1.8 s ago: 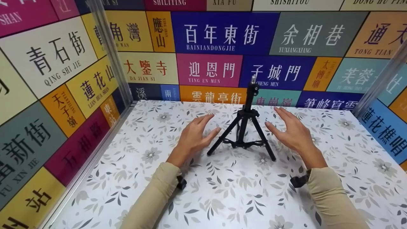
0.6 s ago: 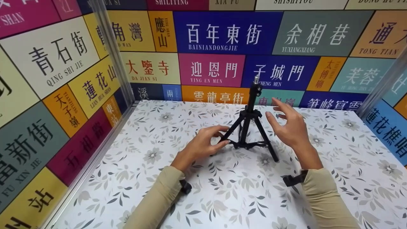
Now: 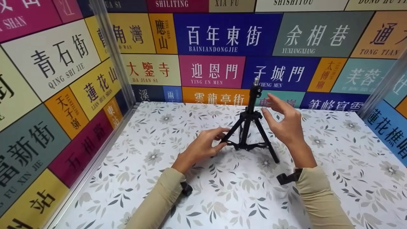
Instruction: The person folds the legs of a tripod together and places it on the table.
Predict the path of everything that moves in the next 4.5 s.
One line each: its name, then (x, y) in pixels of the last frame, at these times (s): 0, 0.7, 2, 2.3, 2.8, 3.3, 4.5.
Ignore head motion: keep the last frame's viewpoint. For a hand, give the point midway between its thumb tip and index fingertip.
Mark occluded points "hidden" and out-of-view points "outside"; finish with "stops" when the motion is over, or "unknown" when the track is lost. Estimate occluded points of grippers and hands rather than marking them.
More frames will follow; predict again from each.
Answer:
right hand: (269, 100) (264, 90) stops

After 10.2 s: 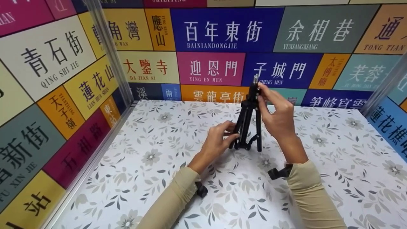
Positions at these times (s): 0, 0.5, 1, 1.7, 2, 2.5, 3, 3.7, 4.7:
right hand: (263, 89) (263, 89) (263, 89) (264, 88) (264, 89) (264, 89) (268, 98) (261, 125) (257, 124)

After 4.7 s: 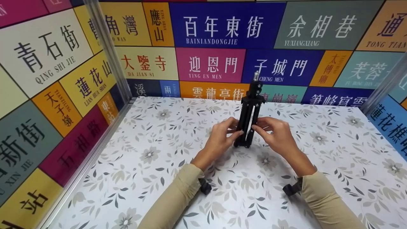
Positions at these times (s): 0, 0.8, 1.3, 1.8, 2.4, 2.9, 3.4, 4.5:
left hand: (246, 125) (245, 125) (244, 123) (244, 122) (241, 117) (248, 127) (251, 130) (250, 131)
right hand: (257, 121) (256, 122) (254, 126) (251, 129) (257, 125) (261, 119) (258, 120) (256, 121)

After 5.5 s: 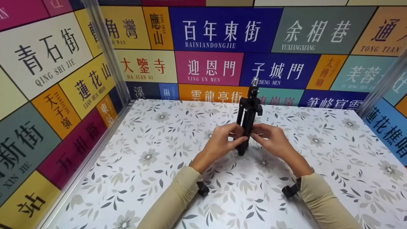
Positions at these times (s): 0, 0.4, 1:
left hand: (248, 133) (246, 120) (253, 94)
right hand: (254, 128) (252, 133) (249, 140)

